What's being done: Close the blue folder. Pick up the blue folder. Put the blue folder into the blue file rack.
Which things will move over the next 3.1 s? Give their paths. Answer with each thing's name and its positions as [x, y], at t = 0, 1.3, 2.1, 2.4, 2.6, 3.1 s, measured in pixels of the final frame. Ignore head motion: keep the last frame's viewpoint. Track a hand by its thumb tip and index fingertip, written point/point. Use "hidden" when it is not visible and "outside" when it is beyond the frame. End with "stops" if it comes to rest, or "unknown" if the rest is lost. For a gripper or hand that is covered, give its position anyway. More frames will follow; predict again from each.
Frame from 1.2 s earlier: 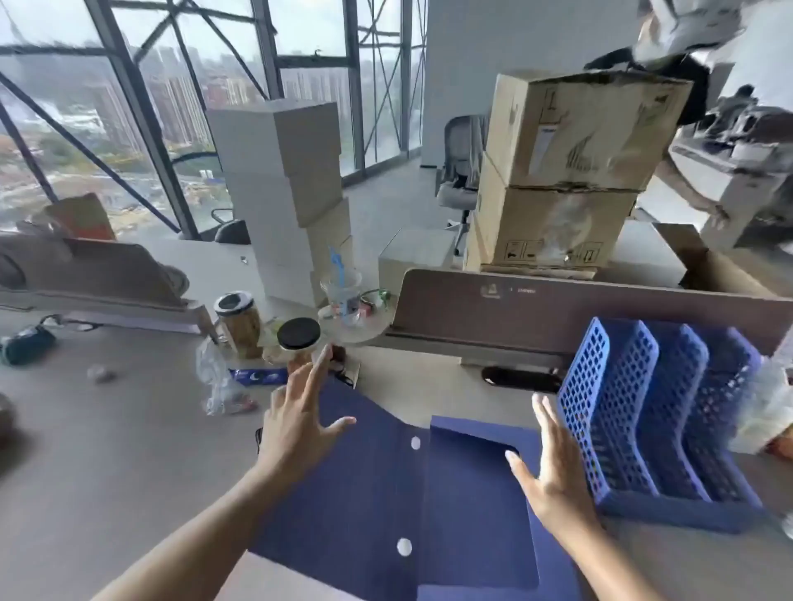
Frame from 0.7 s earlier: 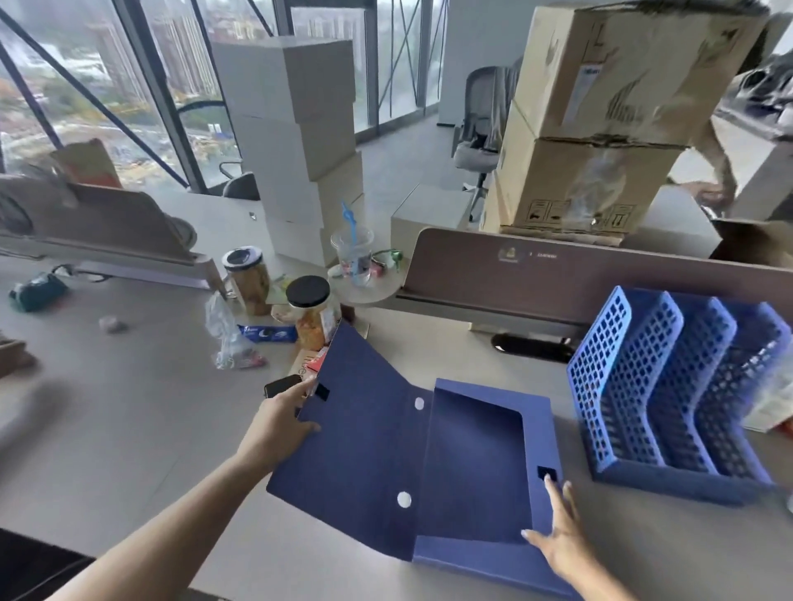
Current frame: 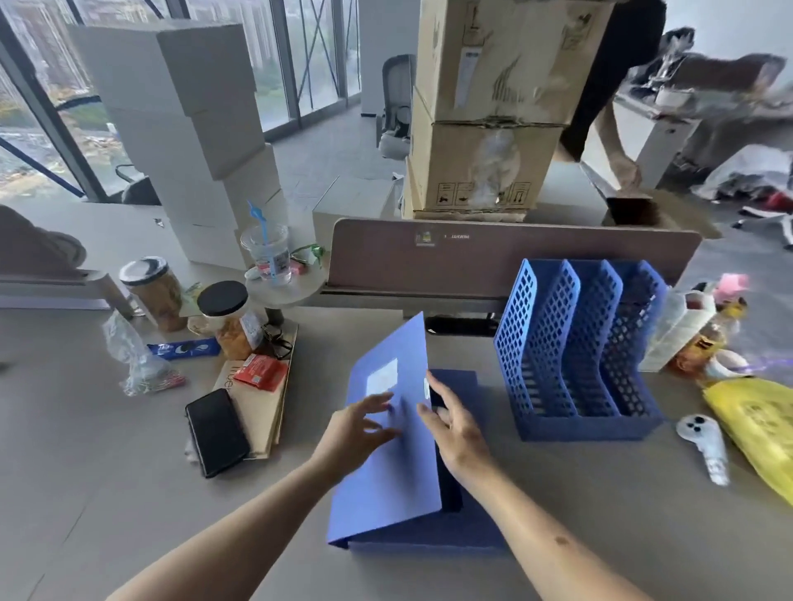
blue box folder: [406, 456] [427, 457] [510, 332] [614, 348] [647, 339] [618, 304]
left hand: [396, 431]/[390, 395] [430, 471]/[387, 412] [492, 373]/[447, 291] [589, 365]/[529, 288] [643, 319]/[584, 252] [630, 297]/[597, 215]
right hand: [417, 407]/[423, 375] [465, 465]/[493, 431] [574, 334]/[580, 318] [656, 347]/[688, 340] [666, 341]/[730, 319] [615, 324]/[660, 319]

